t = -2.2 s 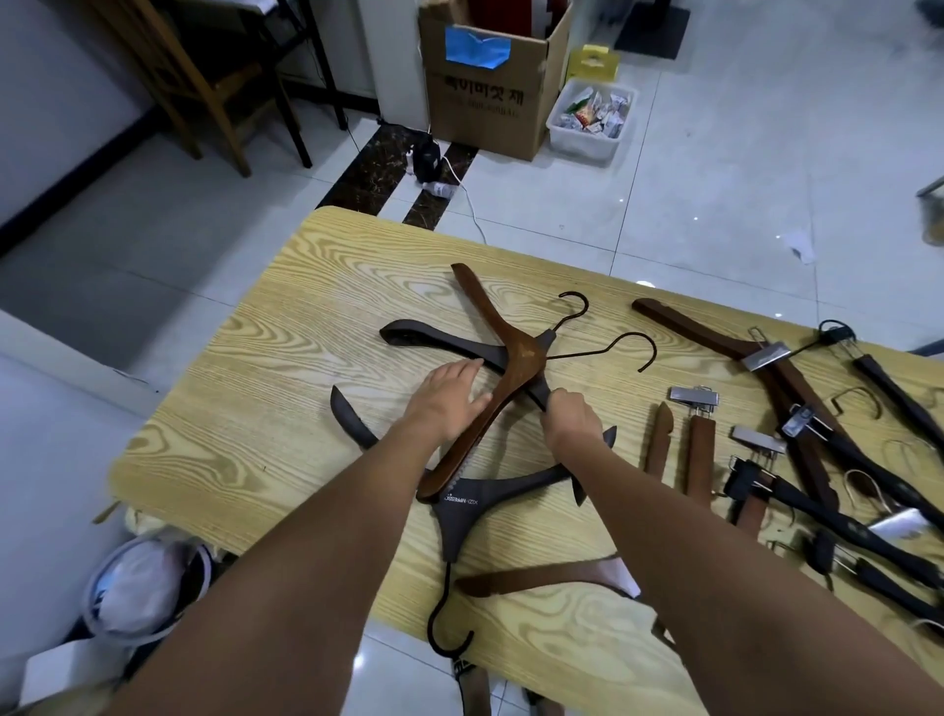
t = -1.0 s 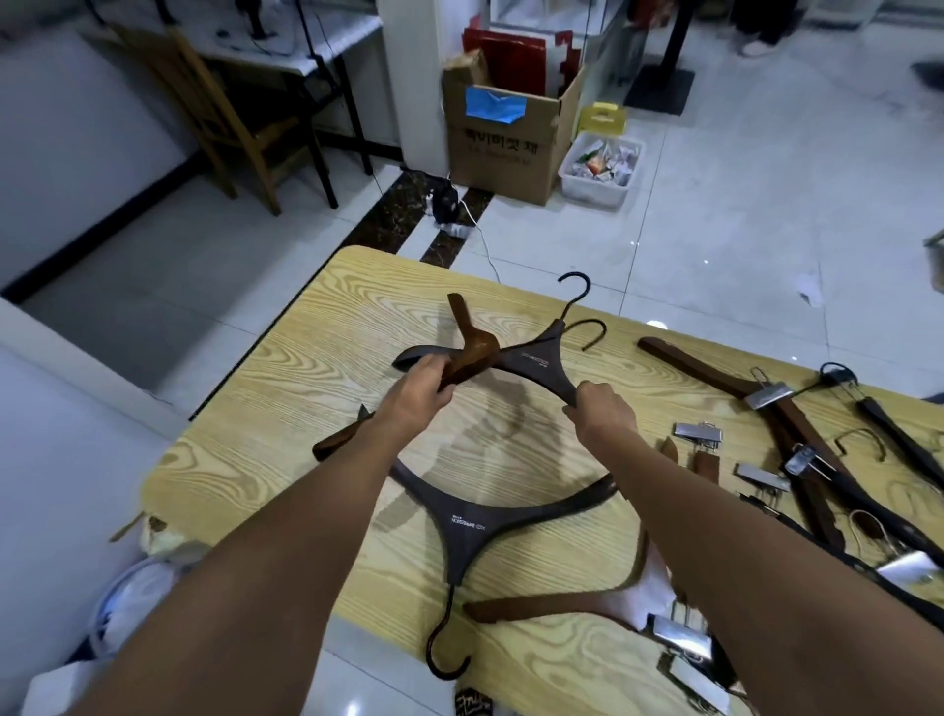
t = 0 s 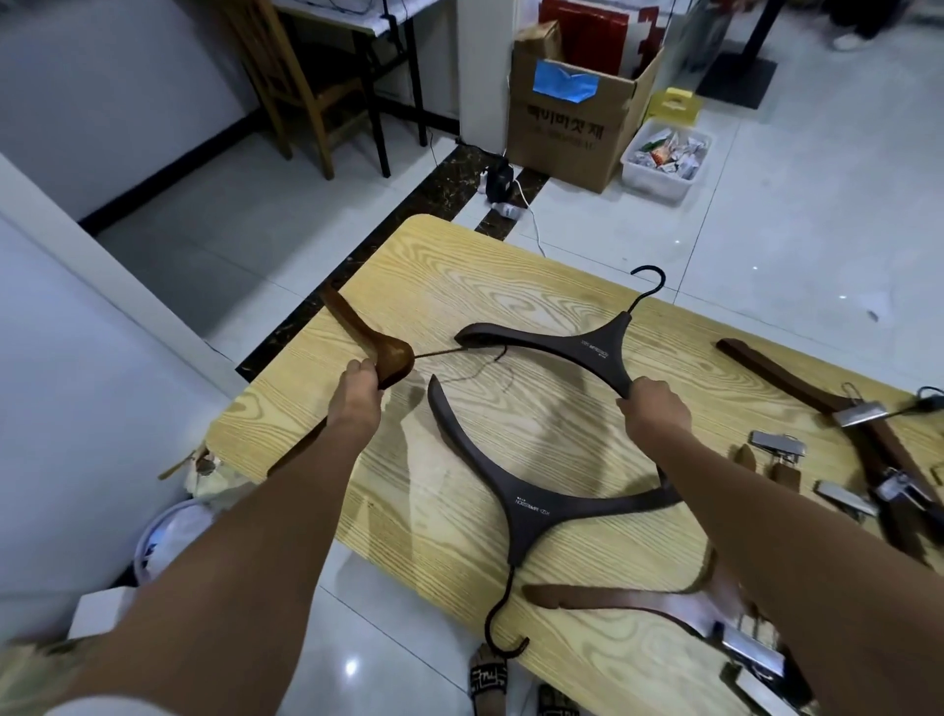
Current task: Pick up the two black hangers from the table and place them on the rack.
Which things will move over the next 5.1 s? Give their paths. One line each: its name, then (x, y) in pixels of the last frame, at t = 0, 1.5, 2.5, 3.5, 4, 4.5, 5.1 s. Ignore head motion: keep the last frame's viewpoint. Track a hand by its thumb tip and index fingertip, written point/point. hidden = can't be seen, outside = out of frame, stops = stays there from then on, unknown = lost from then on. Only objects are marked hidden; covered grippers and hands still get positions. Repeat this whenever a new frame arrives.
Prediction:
rounded brown wooden hanger: (392, 357) (406, 371) stops
black plastic hanger: (599, 347) (600, 360) (623, 338) (638, 334) (612, 338) (604, 297) (475, 250)
black plastic hanger: (528, 511) (537, 510) (517, 484) (531, 440) (528, 435) (527, 426) (412, 459)
left hand: (373, 388)/(369, 365) (531, 481)/(492, 464) (533, 444)/(523, 405) (555, 456)/(508, 416) (535, 455)/(503, 439) (545, 437)/(503, 418) (439, 471)/(369, 452)
right hand: (626, 398)/(638, 398) (644, 410)/(657, 405) (664, 392)/(676, 385) (678, 388)/(687, 384) (653, 393)/(666, 384) (654, 343)/(666, 340) (577, 292)/(599, 269)

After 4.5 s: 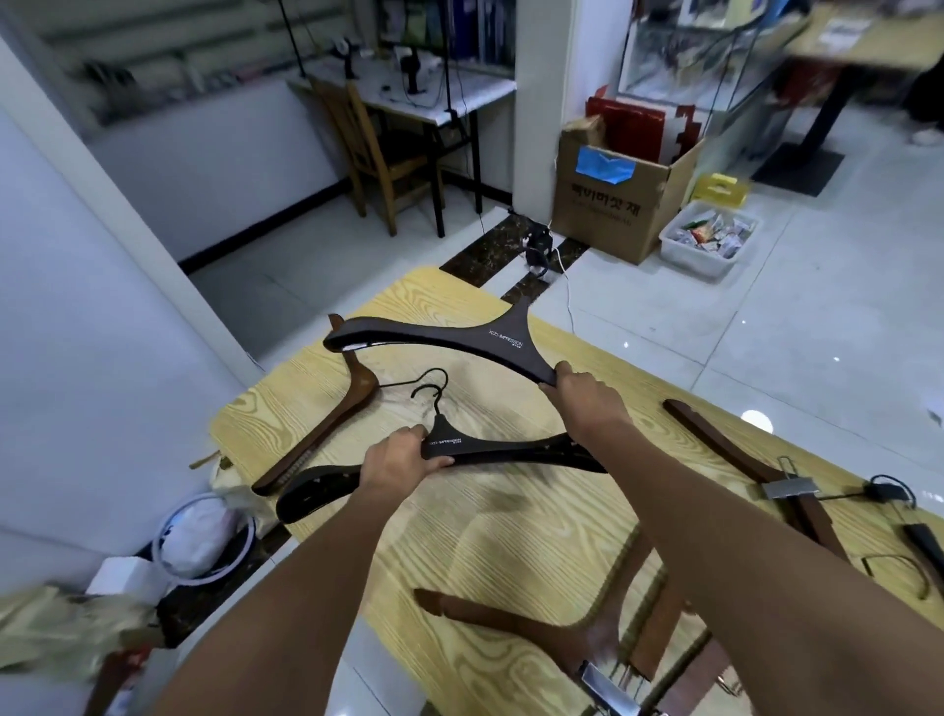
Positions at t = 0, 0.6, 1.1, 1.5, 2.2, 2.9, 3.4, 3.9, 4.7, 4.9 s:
black plastic hanger: (507, 337) (318, 274) (371, 341) (451, 356) (512, 370) (521, 306) (328, 302) outside hidden hidden
black plastic hanger: (444, 443) (296, 427) (377, 476) (455, 471) (492, 464) (488, 415) (320, 438) outside hidden hidden
left hand: (452, 452)/(424, 433) (309, 441)/(268, 421) (403, 482)/(376, 480) (460, 471)/(448, 461) (491, 473)/(473, 463) (487, 433)/(464, 403) (312, 468)/(280, 420) outside unknown
right hand: (544, 379)/(564, 380) (391, 310)/(428, 299) (434, 374)/(470, 363) (506, 389)/(534, 382) (558, 399)/(582, 396) (580, 336)/(605, 335) (414, 349)/(457, 334) outside unknown

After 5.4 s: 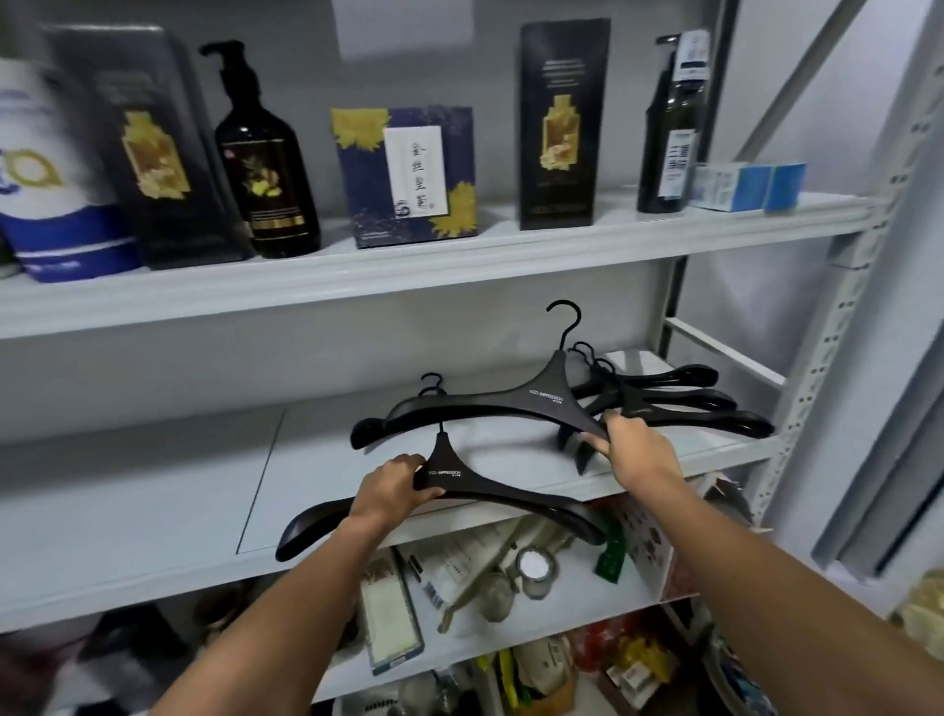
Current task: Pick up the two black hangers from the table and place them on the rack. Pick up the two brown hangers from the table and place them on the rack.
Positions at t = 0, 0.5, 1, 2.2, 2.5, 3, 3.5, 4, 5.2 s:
black plastic hanger: (546, 394) (520, 364) (522, 359) (451, 424) (451, 446) (457, 452) (457, 453) (457, 453) hidden
black plastic hanger: (443, 471) (437, 433) (446, 420) (444, 414) (444, 412) (444, 412) (444, 412) (444, 412) hidden
left hand: (444, 484)/(425, 466) (441, 443)/(423, 439) (450, 429)/(435, 423) (429, 425)/(425, 411) (425, 450)/(413, 423) (424, 460)/(420, 435) (440, 433)/(435, 410) (516, 374)/(521, 340) outside
right hand: (586, 429)/(610, 434) (545, 388)/(568, 391) (544, 378)/(565, 380) (488, 434)/(501, 425) (487, 453)/(500, 445) (498, 493)/(510, 460) (493, 449)/(499, 415) (555, 360)/(566, 332) outside

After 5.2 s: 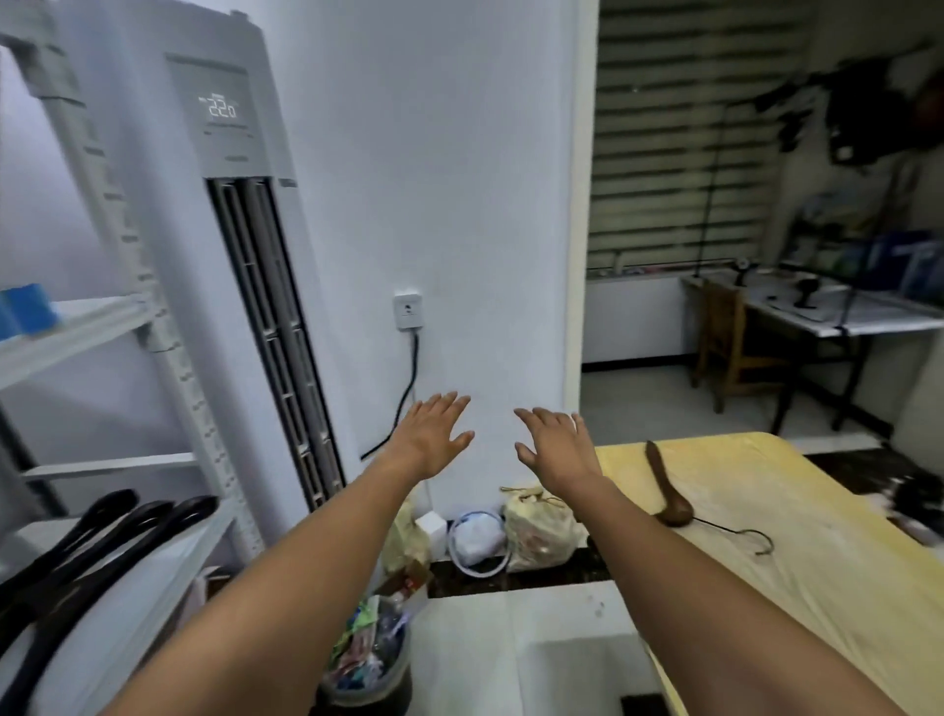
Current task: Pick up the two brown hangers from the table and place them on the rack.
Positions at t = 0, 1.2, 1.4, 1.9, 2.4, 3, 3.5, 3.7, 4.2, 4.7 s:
rounded brown wooden hanger: (676, 511) (676, 511) (676, 511) (676, 511) (677, 514) (682, 526) (712, 515) (720, 510) (741, 503) (777, 538)
left hand: (470, 427)/(465, 390) (708, 472)/(724, 449) (693, 470)/(710, 453) (672, 480)/(691, 468) (664, 496)/(687, 484) (672, 511)/(679, 500) (698, 509)/(700, 492) (705, 508)/(706, 487) (725, 507)/(719, 484) (757, 543)/(744, 516)
right hand: (519, 438)/(518, 404) (801, 498)/(812, 472) (791, 496)/(803, 475) (733, 498)/(743, 484) (731, 520)/(739, 511) (754, 537)/(763, 528) (798, 553)/(808, 543) (819, 568)/(831, 558) (883, 631)/(898, 616) outside

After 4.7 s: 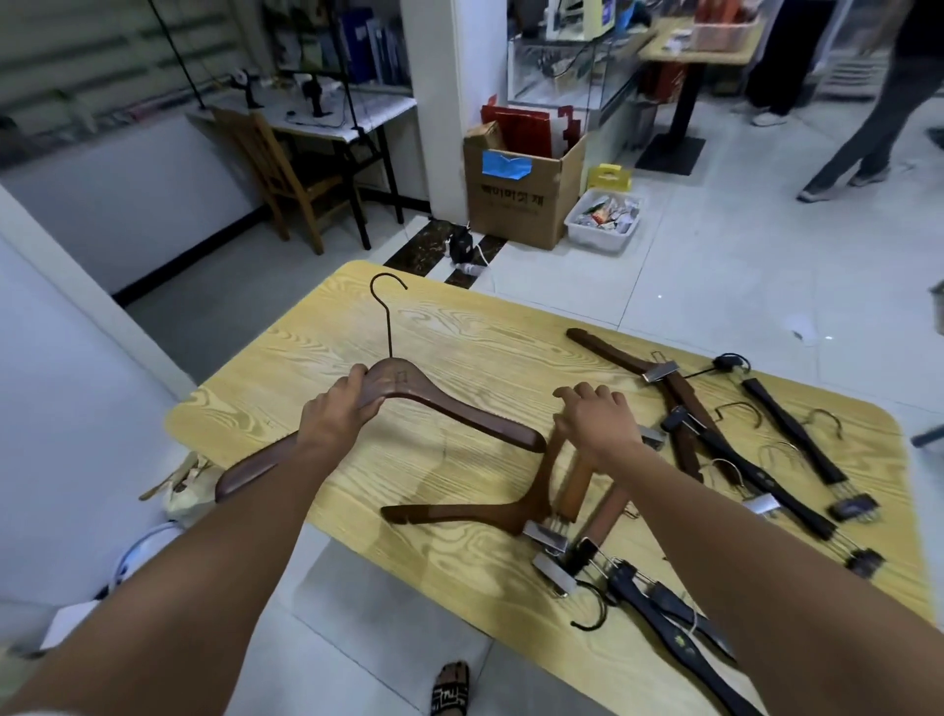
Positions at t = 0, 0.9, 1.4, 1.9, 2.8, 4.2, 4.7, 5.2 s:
rounded brown wooden hanger: (394, 378) (399, 382) (376, 374) (316, 382) (317, 393) (320, 320) (230, 305) (8, 460)
notched brown wooden hanger: (527, 514) (527, 514) (510, 510) (480, 496) (529, 478) (507, 363) (471, 214) (300, 234)
left hand: (382, 397)/(360, 377) (386, 401)/(367, 384) (364, 392)/(347, 372) (305, 402)/(287, 383) (302, 413)/(286, 393) (304, 341)/(284, 320) (213, 333)/(182, 303) outside
right hand: (556, 412)/(558, 388) (538, 462)/(549, 454) (521, 454)/(525, 439) (474, 443)/(468, 418) (490, 474)/(468, 449) (538, 391)/(550, 372) (516, 246)/(533, 237) (373, 266)/(394, 256)

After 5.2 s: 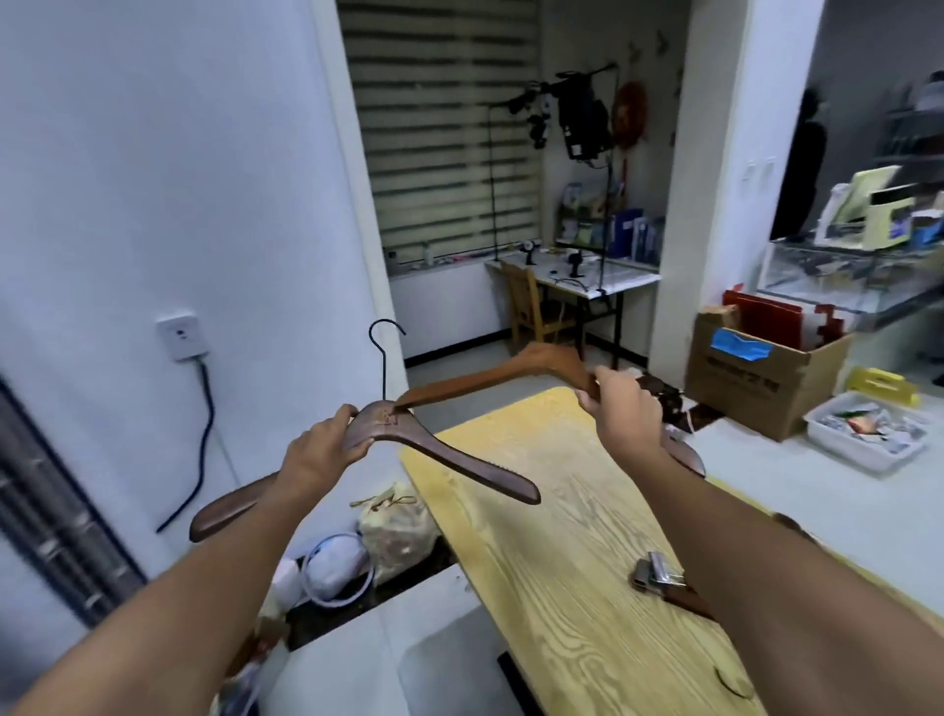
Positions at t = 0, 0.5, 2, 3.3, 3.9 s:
rounded brown wooden hanger: (385, 421) (171, 502) hidden hidden hidden
notched brown wooden hanger: (547, 359) (331, 422) hidden hidden hidden
left hand: (372, 435)/(353, 414) (145, 529)/(124, 505) unknown
right hand: (581, 388)/(597, 386) (374, 435)/(386, 427) unknown

